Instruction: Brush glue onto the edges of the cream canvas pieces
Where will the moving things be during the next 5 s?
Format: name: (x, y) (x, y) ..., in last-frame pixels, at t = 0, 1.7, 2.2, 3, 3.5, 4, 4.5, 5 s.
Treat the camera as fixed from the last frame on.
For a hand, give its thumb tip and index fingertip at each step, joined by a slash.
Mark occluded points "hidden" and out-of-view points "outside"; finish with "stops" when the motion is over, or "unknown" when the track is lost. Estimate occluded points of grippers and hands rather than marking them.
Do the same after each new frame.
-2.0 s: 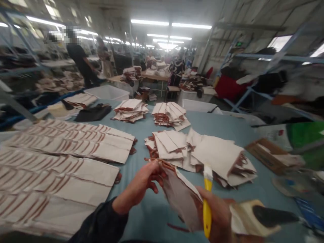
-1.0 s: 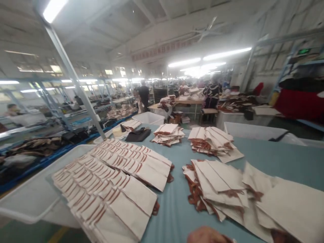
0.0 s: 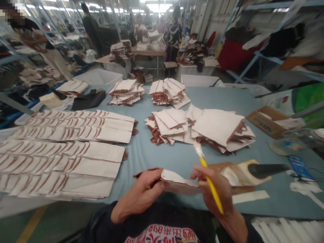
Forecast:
yellow-handled glue brush: (209, 177) (259, 192) (249, 185) (244, 190) (261, 194) (209, 170) (203, 176) (209, 183)
cream canvas piece with brown trim: (173, 182) hidden hidden (173, 162) (177, 162) (171, 163) (168, 160) (169, 162)
right hand: (202, 184)/(194, 171) (267, 188)/(255, 190) (248, 177)/(240, 183) (240, 188)/(237, 186) (257, 188)/(247, 187) (211, 158)/(205, 170) (204, 168)/(199, 178) (208, 171)/(202, 184)

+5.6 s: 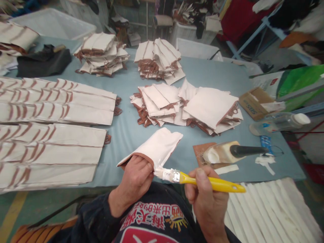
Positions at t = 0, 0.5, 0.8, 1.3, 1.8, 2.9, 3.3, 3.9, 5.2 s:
yellow-handled glue brush: (198, 181) (199, 184) (207, 166) (195, 163) (230, 176) (222, 206) (216, 207) (206, 235) outside
cream canvas piece with brown trim: (153, 150) (154, 149) (156, 148) (158, 147) (175, 168) (171, 181) (172, 191) (177, 196) (162, 191)
left hand: (149, 167)/(156, 171) (149, 167)/(159, 171) (154, 165)/(162, 170) (155, 162)/(159, 169) (167, 158)/(161, 162) (162, 169)/(159, 170) (163, 176)/(160, 175) (169, 192)/(164, 187) (156, 202)/(159, 215)
right hand: (198, 165)/(190, 178) (196, 169)/(189, 184) (208, 156)/(199, 167) (200, 148)/(191, 160) (225, 169)/(210, 171) (204, 203)/(194, 191) (204, 208)/(195, 199) (195, 239)/(183, 223) (244, 237)/(222, 239)

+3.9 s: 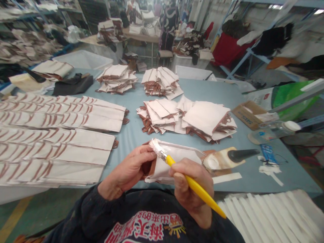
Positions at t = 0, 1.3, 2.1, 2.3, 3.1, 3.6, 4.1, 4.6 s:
yellow-handled glue brush: (185, 175) (214, 190) (202, 196) (212, 180) (214, 184) (201, 165) (192, 148) (197, 141)
cream canvas piece with brown trim: (170, 162) (161, 173) (166, 164) (165, 160) (171, 177) (169, 176) (165, 174) (167, 166)
left hand: (164, 156)/(161, 159) (156, 181)/(159, 192) (157, 171)/(157, 183) (158, 169)/(161, 175) (164, 164)/(165, 167) (164, 163)/(164, 166) (166, 160)/(169, 163) (160, 173)/(162, 183)
right hand: (177, 176)/(172, 173) (211, 181)/(200, 190) (196, 186)/(186, 190) (218, 172)/(205, 179) (203, 182)/(195, 177) (197, 166)/(188, 165) (187, 144)/(181, 142) (193, 137)/(189, 136)

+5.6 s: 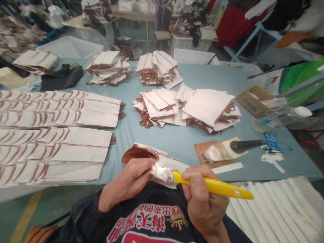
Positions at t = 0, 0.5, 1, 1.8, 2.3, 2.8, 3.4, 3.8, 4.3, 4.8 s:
yellow-handled glue brush: (200, 182) (210, 166) (200, 153) (190, 140) (197, 133) (217, 171) (208, 162) (201, 165) (201, 159) (211, 161)
cream canvas piece with brown trim: (154, 164) (169, 175) (173, 178) (167, 160) (167, 154) (160, 153) (154, 148) (152, 152) (170, 170) (170, 176)
left hand: (154, 169)/(160, 174) (162, 160)/(161, 165) (164, 156)/(160, 162) (167, 143)/(169, 152) (160, 167)/(167, 173) (154, 161)/(158, 170) (149, 159)/(156, 168) (151, 161)/(157, 168) (162, 161)/(163, 164) (162, 162)/(163, 167)
right hand: (197, 168)/(185, 175) (202, 159)/(191, 163) unknown

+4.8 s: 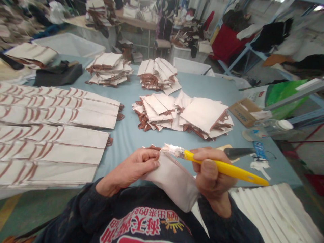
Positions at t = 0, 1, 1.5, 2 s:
yellow-handled glue brush: (213, 165) (182, 182) hidden hidden
cream canvas piece with brown trim: (172, 179) (158, 158) (164, 154) (153, 148)
left hand: (166, 165)/(165, 170) (158, 157)/(163, 157) (149, 154)/(155, 154) (148, 162)/(153, 169)
right hand: (202, 160)/(191, 159) (173, 175)/(167, 173) unknown

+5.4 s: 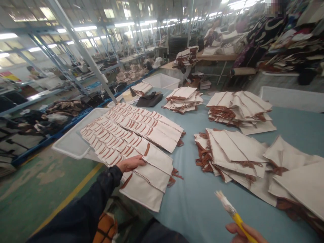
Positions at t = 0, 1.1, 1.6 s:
cream canvas piece with brown trim: (148, 169) (168, 149) (168, 149)
left hand: (148, 167)/(150, 165) (206, 152)/(203, 149) (242, 147)/(233, 147)

